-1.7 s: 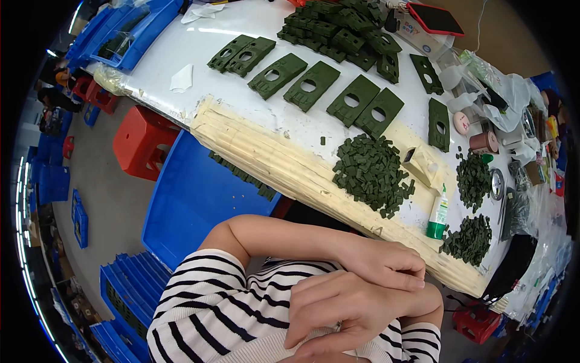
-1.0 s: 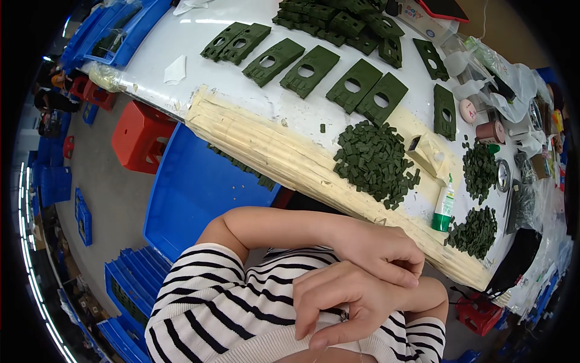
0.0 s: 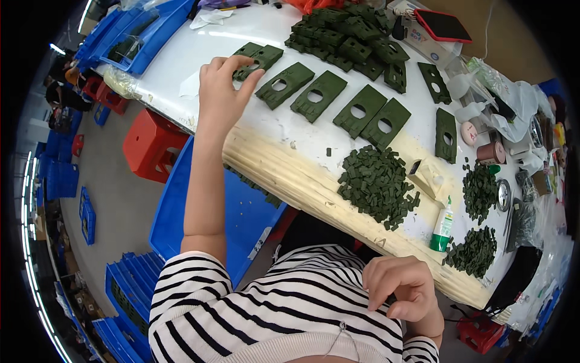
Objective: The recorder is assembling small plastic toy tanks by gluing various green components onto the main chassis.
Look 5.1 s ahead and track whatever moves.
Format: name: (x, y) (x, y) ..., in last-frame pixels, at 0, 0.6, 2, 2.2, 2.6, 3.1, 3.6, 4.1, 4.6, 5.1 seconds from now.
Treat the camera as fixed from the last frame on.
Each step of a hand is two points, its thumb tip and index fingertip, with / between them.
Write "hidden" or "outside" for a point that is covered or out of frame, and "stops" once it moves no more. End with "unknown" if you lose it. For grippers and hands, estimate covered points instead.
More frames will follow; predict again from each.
green toy tank chassis: (259, 62) (355, 143) (409, 202) (407, 199) (408, 200) (409, 198) (416, 202) (419, 212) (411, 208) (412, 214)
small rounded green hatch piece: hidden hidden hidden hidden hidden hidden (448, 213) (442, 206) (455, 218) (440, 221)
left hand: (265, 77)/(257, 67) (314, 158)/(317, 144) (386, 222)/(397, 168) (385, 219)/(395, 165) (386, 221)/(396, 168) (388, 221)/(396, 169) (395, 225)/(404, 175) (400, 235)/(411, 189) (395, 231)/(403, 180) (394, 235)/(404, 188)
right hand: (382, 318)/(373, 306) (398, 248)/(433, 197) (473, 219)/(476, 219) (472, 220)/(476, 218) (475, 210)/(480, 207) (483, 195)/(485, 193) (452, 217)/(452, 210) (439, 217)/(437, 211) (452, 224)/(458, 215) (438, 229)/(444, 216)

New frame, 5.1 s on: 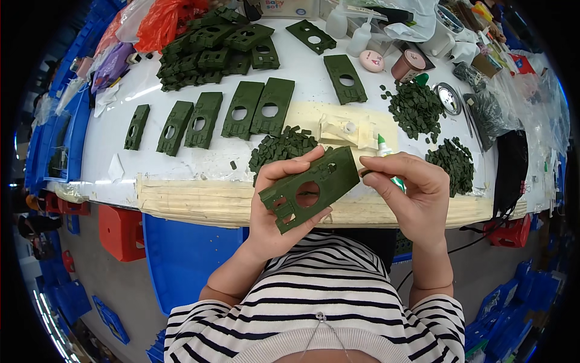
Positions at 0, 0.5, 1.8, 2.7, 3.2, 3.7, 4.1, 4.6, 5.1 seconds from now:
green toy tank chassis: (316, 187) (317, 187) (314, 189) (277, 170) (277, 170) (299, 183) (329, 200) (337, 192) (328, 186)
small rounded green hatch piece: (364, 172) (342, 172) hidden hidden hidden hidden hidden hidden hidden
small rectangular green grille piece: hidden hidden hidden hidden hidden (379, 171) (370, 165) (337, 186) (327, 187)
left hand: (327, 210)/(304, 162) (331, 211)/(308, 166) (329, 214)/(310, 173) (292, 197)/(260, 144) (293, 195)/(262, 144) (298, 208)/(289, 147) (326, 218)/(327, 158) (341, 217)/(339, 159) (341, 212)/(335, 157)
right hand: (368, 180)/(366, 164) (353, 180)/(352, 172) (344, 177)/(348, 175) (344, 202)/(347, 197) (340, 204)/(344, 197) (380, 177)/(377, 164) (376, 170)/(373, 163) (341, 195)/(343, 187) (334, 196)/(338, 189)

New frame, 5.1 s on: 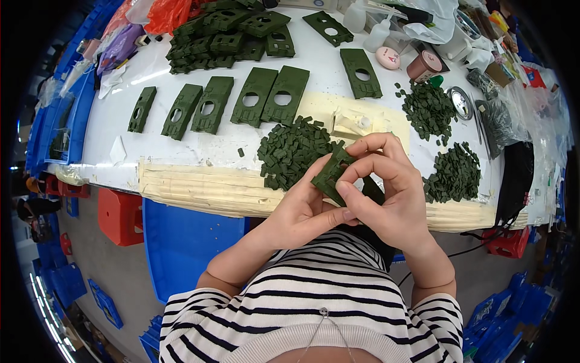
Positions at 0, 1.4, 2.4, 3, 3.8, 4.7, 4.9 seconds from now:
green toy tank chassis: (339, 180) (350, 220) (347, 224) (347, 226) (348, 228) (345, 227) (342, 230)
small rectangular green grille piece: (339, 181) hidden hidden hidden hidden (353, 192) (355, 197)
left hand: (350, 208)/(348, 151) (342, 228)/(360, 187) (339, 230)/(357, 199) (342, 231)/(360, 200) (342, 232)/(361, 200) (333, 228)/(367, 196) (326, 236)/(363, 212)
right hand: (345, 191)/(349, 184) (350, 192)/(357, 175) (355, 200)/(353, 191) (356, 200)/(355, 190) (357, 206)/(357, 189) (373, 226)/(372, 165) (371, 236)/(358, 171)

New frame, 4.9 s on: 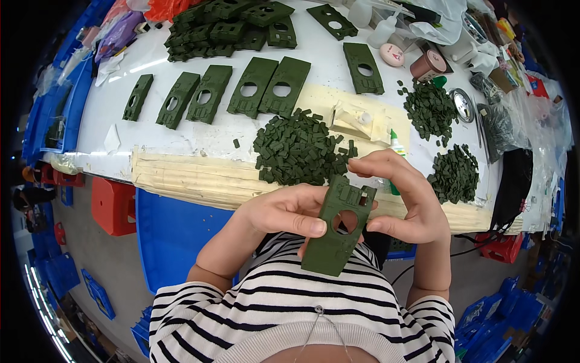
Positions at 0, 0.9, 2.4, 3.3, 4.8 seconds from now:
green toy tank chassis: (338, 227) (296, 179) (309, 164) (309, 156) (309, 153)
small rectangular green grille piece: (353, 193) (337, 189) (351, 175) hidden hidden
small narrow green cover piece: hidden hidden (384, 186) (351, 186) (348, 183)
left hand: (322, 232)/(359, 209) (317, 215)/(328, 153) (335, 192)/(332, 133) (331, 186)/(334, 137) (326, 183)/(331, 136)
right hand: (367, 235)/(356, 167) (424, 180)/(431, 167) (391, 192)/(391, 187) (361, 192)/(361, 185) (354, 189)/(357, 184)

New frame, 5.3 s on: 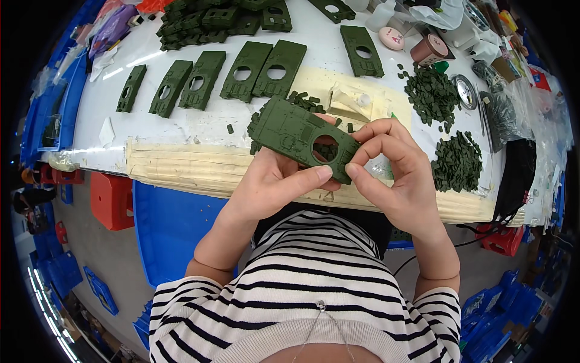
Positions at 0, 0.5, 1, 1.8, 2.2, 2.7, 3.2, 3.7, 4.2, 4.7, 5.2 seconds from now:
green toy tank chassis: (305, 137) (305, 139) (311, 144) (314, 150) (313, 151) (314, 148) (317, 146) (313, 144) (308, 143) (314, 149) (327, 173)
left hand: (326, 169)/(329, 121) (325, 170)/(329, 121) (325, 175)/(336, 129) (330, 183)/(340, 139) (333, 182)/(343, 140) (329, 179)/(340, 139) (328, 175)/(340, 137) unknown
right hand: (353, 173)/(358, 166) (353, 175)/(360, 166) (350, 220)/(345, 177) (351, 204)/(347, 184) (353, 197)/(349, 183) (359, 199)/(347, 183) (353, 200)/(343, 178) (352, 200)/(345, 175) (369, 198)/(375, 167) (373, 182)/(375, 166) (362, 168)/(358, 152)

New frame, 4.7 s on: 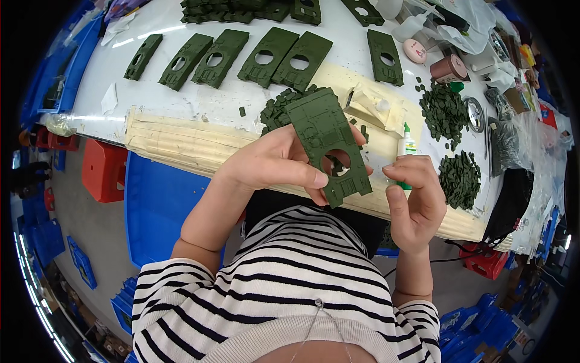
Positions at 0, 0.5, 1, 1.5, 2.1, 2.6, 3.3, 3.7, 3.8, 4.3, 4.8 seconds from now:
green toy tank chassis: (330, 144) (338, 171) (333, 152) (333, 146) (331, 180) (326, 160) (326, 141) (327, 132) (326, 131) (345, 116) (339, 120)
left hand: (326, 182)/(356, 138) (323, 205)/(356, 168) (326, 189)/(358, 150) (333, 184)/(358, 140) (313, 208)/(356, 176) (308, 197)/(349, 165) (306, 176)/(340, 151) (308, 169)/(342, 140) (308, 167)/(342, 133) (344, 160)/(343, 102) (346, 163)/(340, 113)
right hand: (381, 186)/(386, 171) (373, 171)/(371, 155) (349, 222)/(359, 199) (339, 217)/(345, 196) (365, 208)/(373, 127) (346, 226)/(369, 194) (353, 193)/(345, 185) (349, 188)/(335, 176) (348, 187)/(336, 172) (353, 177)/(346, 161) (347, 181)/(340, 166)

